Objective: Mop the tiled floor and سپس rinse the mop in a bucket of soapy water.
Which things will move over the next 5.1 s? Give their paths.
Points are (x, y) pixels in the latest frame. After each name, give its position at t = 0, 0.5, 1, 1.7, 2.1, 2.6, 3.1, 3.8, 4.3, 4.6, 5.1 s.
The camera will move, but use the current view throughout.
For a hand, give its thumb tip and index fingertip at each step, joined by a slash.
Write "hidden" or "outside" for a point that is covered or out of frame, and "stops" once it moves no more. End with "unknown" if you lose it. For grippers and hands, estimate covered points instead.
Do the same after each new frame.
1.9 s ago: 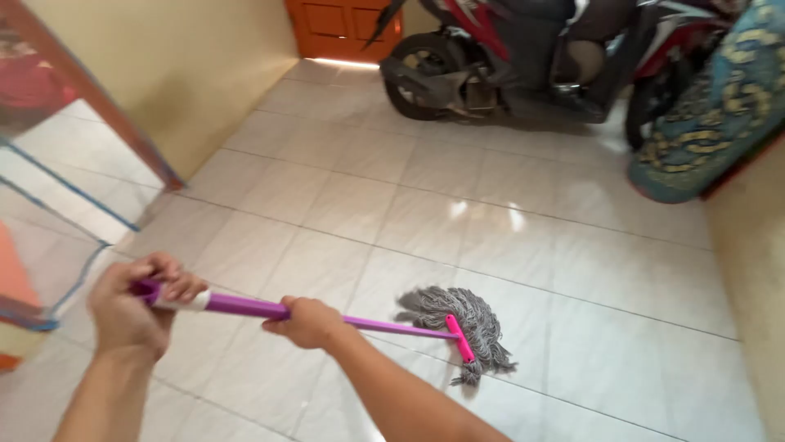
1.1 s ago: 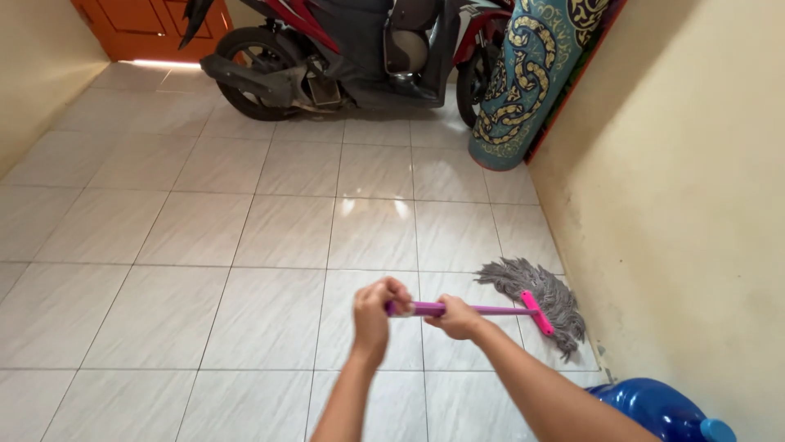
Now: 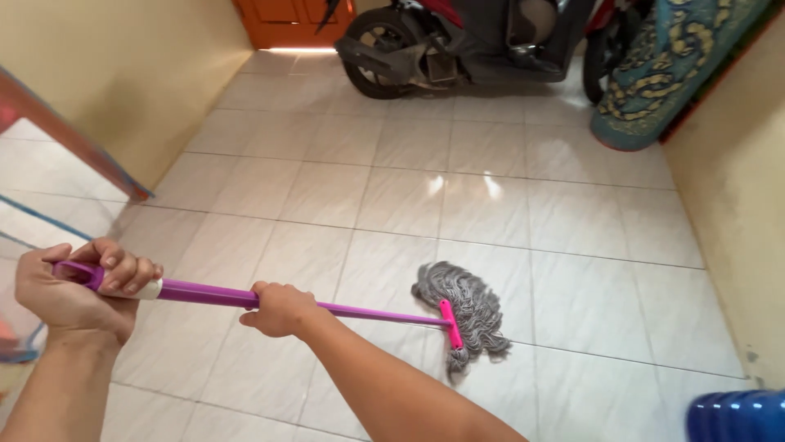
purple-handled mop with grey strings: (368, 313) (637, 308) (661, 322) (264, 343) (341, 305) (563, 231) (567, 188) (574, 141) (499, 149) (426, 247) (357, 263)
left hand: (66, 247)/(102, 269) (482, 221)/(498, 236) (528, 275)/(546, 287) outside (100, 283)/(114, 285) (468, 194)/(485, 202) (562, 119)/(558, 138) outside (542, 19)/(515, 35) (383, 168)/(382, 177) (162, 237)/(181, 261)
right hand: (241, 321)/(255, 303) (525, 290)/(531, 284) (552, 318)/(566, 314) (140, 359)/(182, 348) (222, 325)/(259, 312) (484, 239)/(495, 235) (538, 201)/(549, 198) (555, 49)/(549, 56) (444, 102)/(457, 108) (389, 207)/(367, 208) (245, 290)/(272, 284)

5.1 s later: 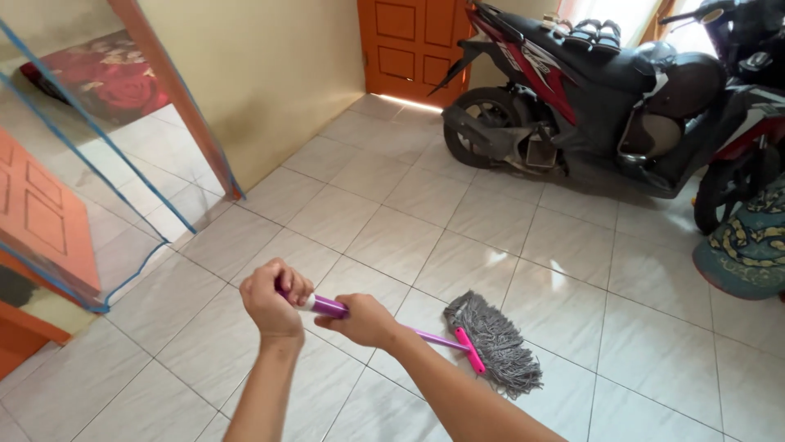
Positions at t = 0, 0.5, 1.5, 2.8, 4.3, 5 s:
purple-handled mop with grey strings: (429, 338) (585, 267) (417, 286) (623, 204) (483, 177) (607, 160)
left hand: (272, 262)/(280, 289) (502, 210)/(511, 225) (297, 250)/(296, 268) (596, 196)/(603, 203) (404, 162)/(406, 171) (554, 142)/(552, 150)
right hand: (316, 324)/(339, 325) (495, 260)/(499, 262) (320, 296)/(330, 287) (576, 232)/(580, 228) (420, 201)/(425, 200) (552, 186)/(558, 183)

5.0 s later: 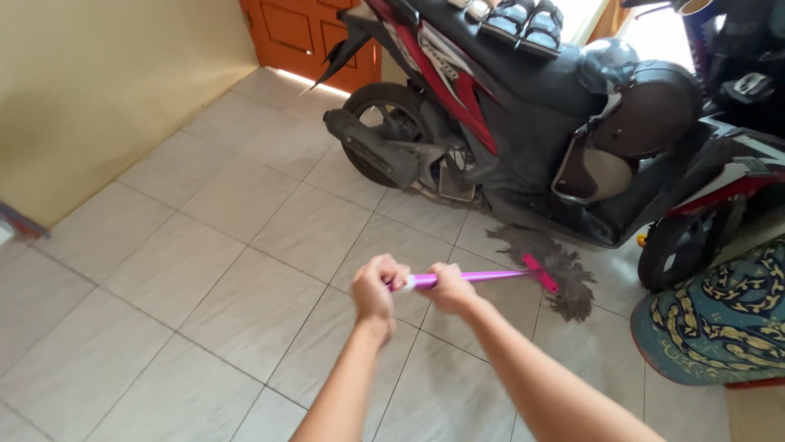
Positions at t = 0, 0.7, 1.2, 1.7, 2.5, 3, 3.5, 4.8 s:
purple-handled mop with grey strings: (488, 275) outside outside (534, 425) outside outside outside outside
left hand: (386, 260)/(379, 279) outside outside (395, 439)/(427, 439) outside outside outside unknown
right hand: (415, 291)/(427, 282) outside outside (422, 413)/(443, 403) outside outside outside outside

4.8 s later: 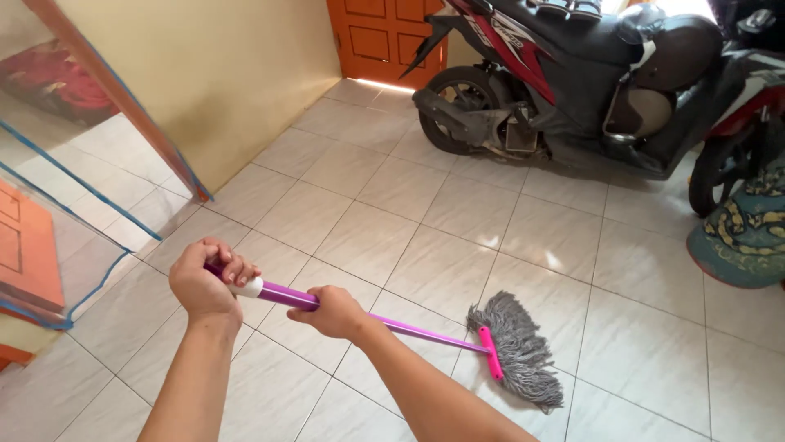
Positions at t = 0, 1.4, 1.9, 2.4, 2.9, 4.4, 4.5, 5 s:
purple-handled mop with grey strings: (407, 329) (481, 401) (311, 409) outside outside outside outside outside
left hand: (214, 246)/(220, 256) (292, 331)/(288, 341) (34, 345)/(35, 346) (474, 321)/(477, 333) outside (469, 421)/(498, 438) outside outside
right hand: (287, 316)/(307, 318) (354, 380)/(368, 343) (161, 402)/(191, 393) (492, 380)/(504, 381) outside outside outside outside

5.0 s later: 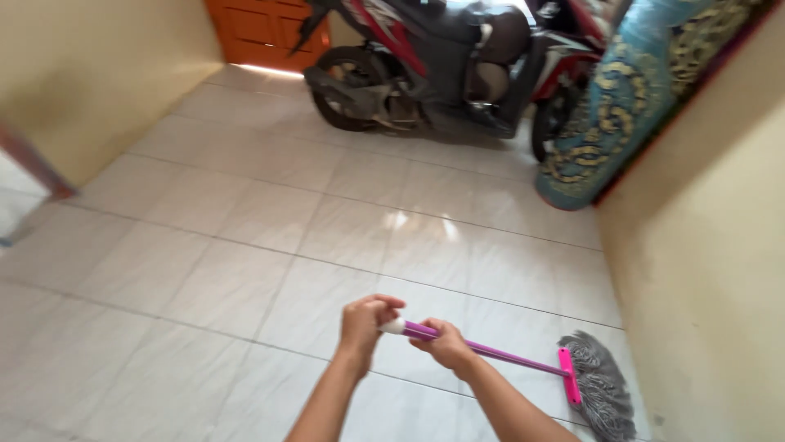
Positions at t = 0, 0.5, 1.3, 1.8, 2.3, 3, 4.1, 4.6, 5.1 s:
purple-handled mop with grey strings: (503, 356) (105, 372) (278, 254) (363, 228) (37, 356) outside (68, 246) outside outside
left hand: (383, 311)/(400, 306) outside (105, 218)/(115, 229) (286, 223)/(289, 238) outside outside outside outside outside
right hand: (410, 341)/(416, 338) outside (191, 271)/(207, 266) (327, 265)/(332, 256) outside outside outside/(18, 294) outside outside

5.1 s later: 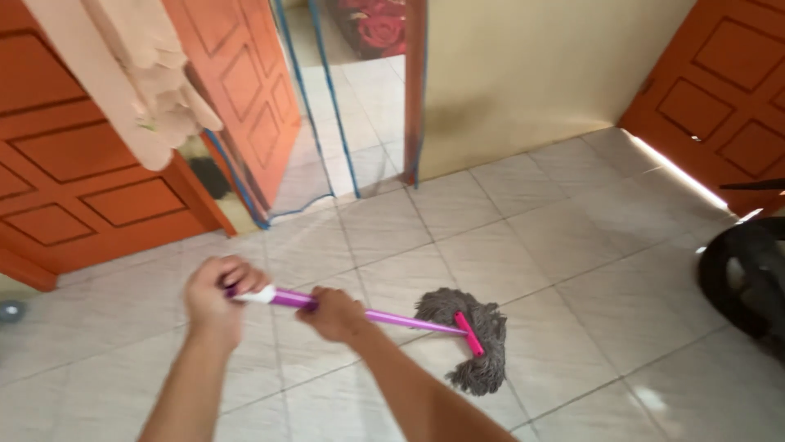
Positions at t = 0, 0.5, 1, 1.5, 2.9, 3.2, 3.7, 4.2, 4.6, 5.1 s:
purple-handled mop with grey strings: (395, 319) (603, 297) (411, 305) (186, 311) (423, 253) (215, 296) (120, 312) (353, 209) (414, 194) (193, 267)
left hand: (228, 258)/(222, 282) (548, 274)/(553, 291) (287, 268)/(295, 282) outside (292, 227)/(307, 260) outside outside (246, 187)/(250, 195) (362, 202)/(371, 211) (7, 284)/(17, 297)
right hand: (295, 316)/(311, 310) (540, 305)/(547, 293) (327, 309)/(353, 295) (47, 340)/(94, 327) (357, 285)/(368, 279) (101, 334)/(135, 327) outside/(19, 356) (286, 231)/(299, 228) (386, 239)/(390, 228) (106, 322)/(122, 310)

